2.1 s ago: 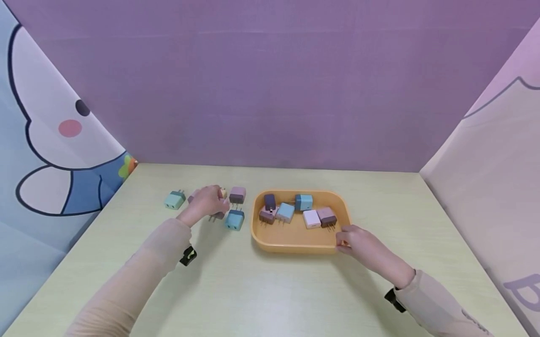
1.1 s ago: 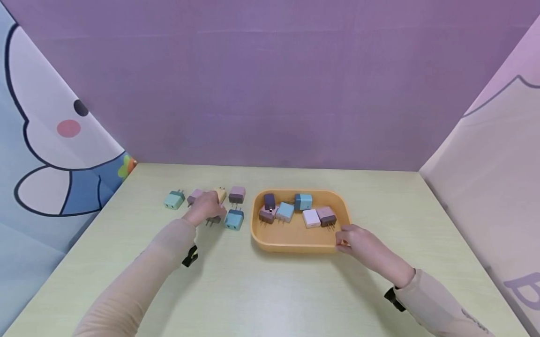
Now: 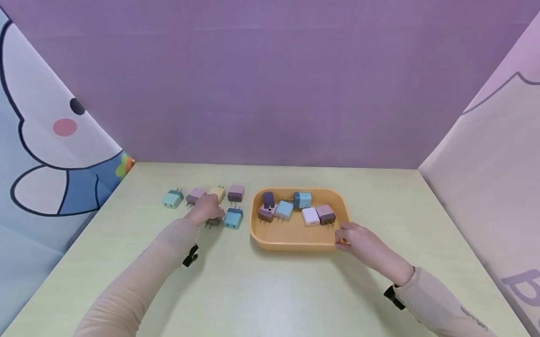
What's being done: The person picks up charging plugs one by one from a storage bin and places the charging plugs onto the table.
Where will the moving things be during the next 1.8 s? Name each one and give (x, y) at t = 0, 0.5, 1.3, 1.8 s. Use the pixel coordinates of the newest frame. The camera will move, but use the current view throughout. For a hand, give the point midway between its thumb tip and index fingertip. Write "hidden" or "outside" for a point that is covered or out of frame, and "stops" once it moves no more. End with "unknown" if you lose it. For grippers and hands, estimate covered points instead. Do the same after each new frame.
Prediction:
left hand: (218, 211) (217, 212) (229, 198) (248, 188)

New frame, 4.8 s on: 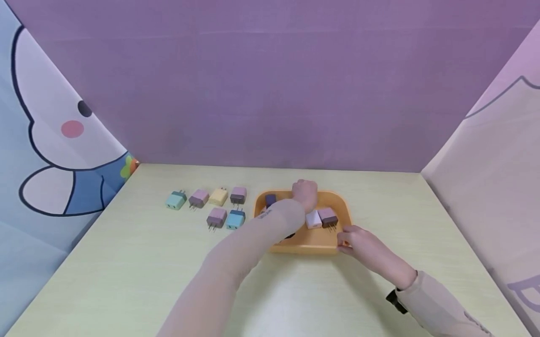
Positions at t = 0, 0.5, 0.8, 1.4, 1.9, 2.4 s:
blue two-tone charging plug: hidden hidden hidden (303, 209) (295, 208) (286, 205)
left hand: (312, 195) (312, 195) (312, 195) (312, 200) (306, 200) (298, 195)

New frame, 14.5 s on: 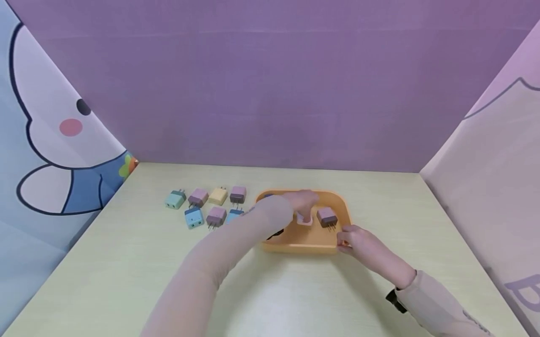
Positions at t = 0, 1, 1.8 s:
white charging plug: (305, 218) (297, 209) hidden
left hand: (306, 216) (296, 208) unknown

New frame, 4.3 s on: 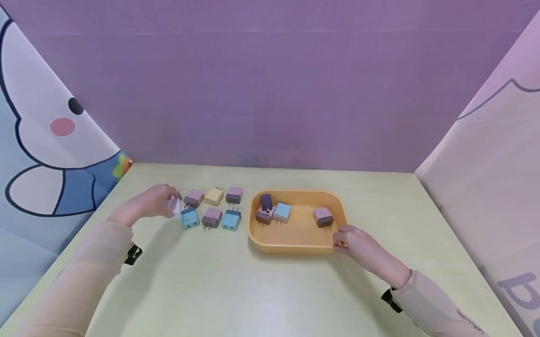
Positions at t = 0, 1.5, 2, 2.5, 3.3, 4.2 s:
white charging plug: (175, 207) (164, 221) (164, 223) (164, 224) (164, 225) hidden
left hand: (174, 207) (165, 218) (165, 220) (166, 222) (175, 211) (220, 194)

